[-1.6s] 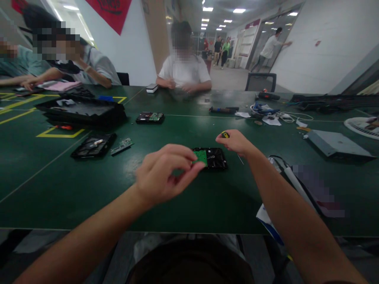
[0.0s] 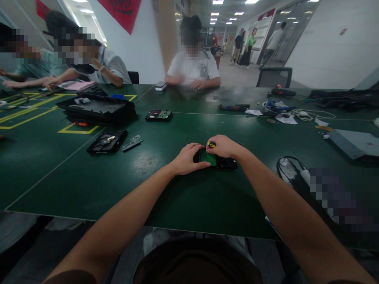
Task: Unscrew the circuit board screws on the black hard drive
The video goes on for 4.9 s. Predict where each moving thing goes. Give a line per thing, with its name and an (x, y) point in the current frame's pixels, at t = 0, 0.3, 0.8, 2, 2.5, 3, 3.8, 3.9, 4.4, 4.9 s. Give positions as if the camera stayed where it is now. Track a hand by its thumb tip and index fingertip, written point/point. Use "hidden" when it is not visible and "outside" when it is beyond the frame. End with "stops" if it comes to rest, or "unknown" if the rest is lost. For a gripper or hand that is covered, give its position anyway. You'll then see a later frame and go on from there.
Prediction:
yellow and black screwdriver: (213, 146) (212, 145) (235, 140) hidden hidden (228, 123) (216, 128) stops
right hand: (208, 150)/(208, 150) (208, 151)/(208, 150) (219, 164)/(228, 158) unknown

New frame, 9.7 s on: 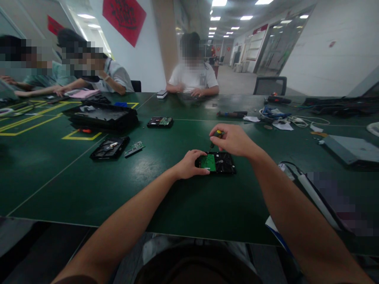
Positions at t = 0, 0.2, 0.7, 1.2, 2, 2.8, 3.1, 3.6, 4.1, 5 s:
yellow and black screwdriver: (218, 136) (218, 136) (217, 137) (211, 141) stops
right hand: (213, 139)/(211, 138) (214, 138)/(212, 137) (210, 137)/(210, 137) (210, 129)/(206, 136) stops

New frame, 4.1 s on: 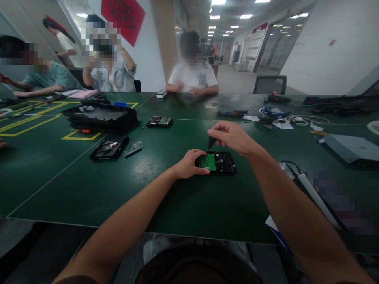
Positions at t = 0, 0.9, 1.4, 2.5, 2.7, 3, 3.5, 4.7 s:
right hand: (208, 131)/(211, 135) (209, 129)/(208, 134) (209, 131)/(212, 133) (215, 124)/(210, 127) (212, 126)/(212, 129) (214, 124)/(211, 128) (212, 127)/(213, 129) (212, 126)/(214, 132)

